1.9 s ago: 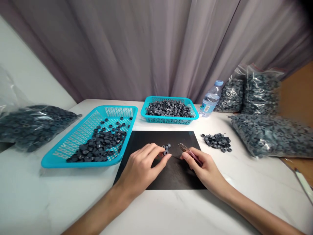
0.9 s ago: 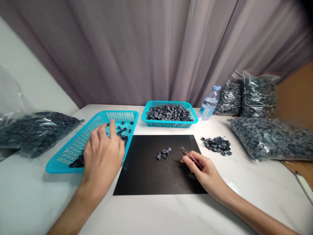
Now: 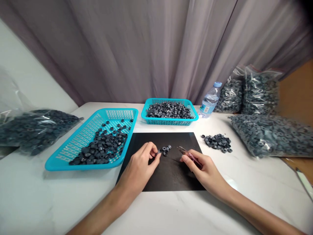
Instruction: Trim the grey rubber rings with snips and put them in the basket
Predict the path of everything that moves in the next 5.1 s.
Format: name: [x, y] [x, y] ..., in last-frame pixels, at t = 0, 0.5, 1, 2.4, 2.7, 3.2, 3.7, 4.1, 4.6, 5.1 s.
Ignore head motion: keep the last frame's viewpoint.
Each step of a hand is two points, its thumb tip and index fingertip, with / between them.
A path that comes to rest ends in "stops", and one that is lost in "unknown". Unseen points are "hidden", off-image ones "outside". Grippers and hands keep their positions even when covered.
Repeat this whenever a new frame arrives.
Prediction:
grey rubber ring: [159, 152] [166, 154] [170, 154] [171, 152] [171, 150] [170, 150] [169, 151] [170, 154] [173, 159] [131, 122]
left hand: [157, 153]/[157, 155] [170, 159]/[168, 153] [173, 158]/[171, 151] [170, 151]/[171, 153] [170, 152]/[170, 151] [168, 149]/[173, 144] [168, 149]/[171, 149] [173, 160]/[172, 153] [175, 164]/[176, 160] [130, 128]/[133, 123]
right hand: [183, 156]/[185, 167] [183, 156]/[185, 166] [184, 157]/[191, 169] [183, 158]/[191, 169] [183, 158]/[192, 169] [183, 157]/[186, 168] [183, 158]/[187, 169] [182, 158]/[188, 169] [182, 158]/[192, 170] [182, 159]/[188, 170]

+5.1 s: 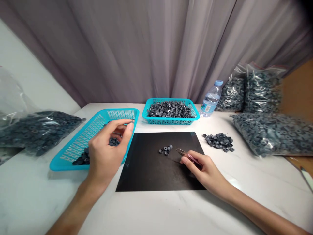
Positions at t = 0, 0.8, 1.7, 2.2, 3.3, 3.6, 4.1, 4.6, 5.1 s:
grey rubber ring: [160, 151] [160, 151] [168, 152] [168, 151] [168, 154] stops
left hand: [131, 129]/[134, 124] [163, 155]/[165, 151] [170, 155]/[169, 152] [168, 156]/[168, 150] [166, 157]/[171, 150] [167, 158]/[171, 152] [167, 159]/[172, 152] [168, 160]/[172, 154] [171, 155]/[172, 155]

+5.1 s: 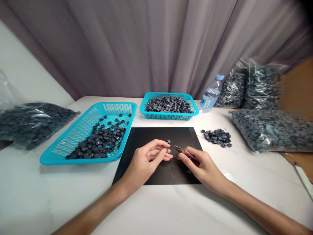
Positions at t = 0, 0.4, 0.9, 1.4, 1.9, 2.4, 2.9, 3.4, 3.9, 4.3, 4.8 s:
grey rubber ring: [167, 149] [166, 149] [134, 124] hidden hidden hidden hidden hidden hidden hidden hidden
grey rubber ring: hidden hidden [162, 143] [162, 144] [162, 144] [159, 144] [158, 145] [156, 142] [164, 146] [162, 145] [162, 143]
left hand: [168, 151]/[169, 150] [170, 152]/[170, 146] [134, 129]/[136, 122] [156, 150]/[165, 142] [161, 147]/[164, 145] [160, 147]/[161, 145] [156, 147]/[163, 145] [157, 144]/[161, 142] [164, 150]/[165, 145] [164, 150]/[164, 145] [162, 146]/[164, 142]

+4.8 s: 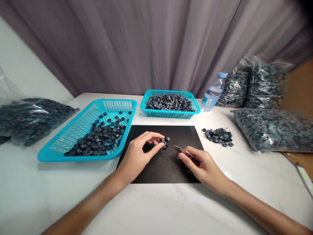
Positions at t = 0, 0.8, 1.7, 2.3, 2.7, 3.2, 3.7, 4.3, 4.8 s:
grey rubber ring: [163, 140] [166, 142] [119, 108] hidden hidden hidden hidden hidden hidden
left hand: [162, 144]/[164, 140] [164, 141]/[168, 139] [116, 115]/[119, 109] [155, 144]/[165, 137] [163, 146]/[167, 144] [162, 144]/[163, 144] [162, 145]/[162, 147] [162, 146]/[164, 143] [166, 143]/[165, 139]

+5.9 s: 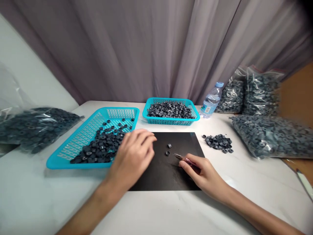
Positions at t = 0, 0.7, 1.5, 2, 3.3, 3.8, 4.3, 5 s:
metal snips with reddish handles: [186, 161] [187, 161] [192, 158] stops
grey rubber ring: [169, 146] [169, 146] [169, 146] [169, 146] [169, 146] [169, 151] [167, 151] [168, 158]
left hand: [151, 144]/[158, 141] [170, 153]/[169, 151] [172, 153]/[176, 148] [170, 147]/[175, 152] [152, 139]/[155, 136] [168, 155]/[173, 152] [170, 154]/[168, 152] [170, 164]/[173, 157]
right hand: [182, 162]/[192, 173] [182, 164]/[189, 174] [186, 160]/[191, 170] [186, 159]/[188, 166] [185, 158]/[188, 166] [185, 159]/[189, 168] [185, 159]/[190, 168] [185, 159]/[191, 169]

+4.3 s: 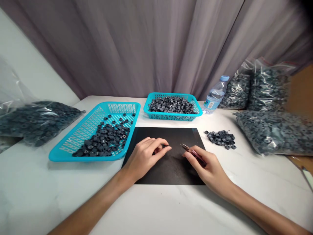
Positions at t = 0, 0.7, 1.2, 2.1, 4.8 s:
metal snips with reddish handles: [193, 152] [192, 152] [191, 152] [190, 152] [182, 153]
grey rubber ring: [168, 146] [168, 153] [166, 139] hidden hidden
left hand: [170, 149]/[168, 147] [171, 159]/[173, 152] [165, 138]/[168, 135] [164, 138]/[171, 141] [166, 98]/[163, 93]
right hand: [186, 154]/[190, 163] [186, 154]/[192, 164] [185, 155]/[194, 165] [185, 155]/[191, 165] [176, 154]/[184, 163]

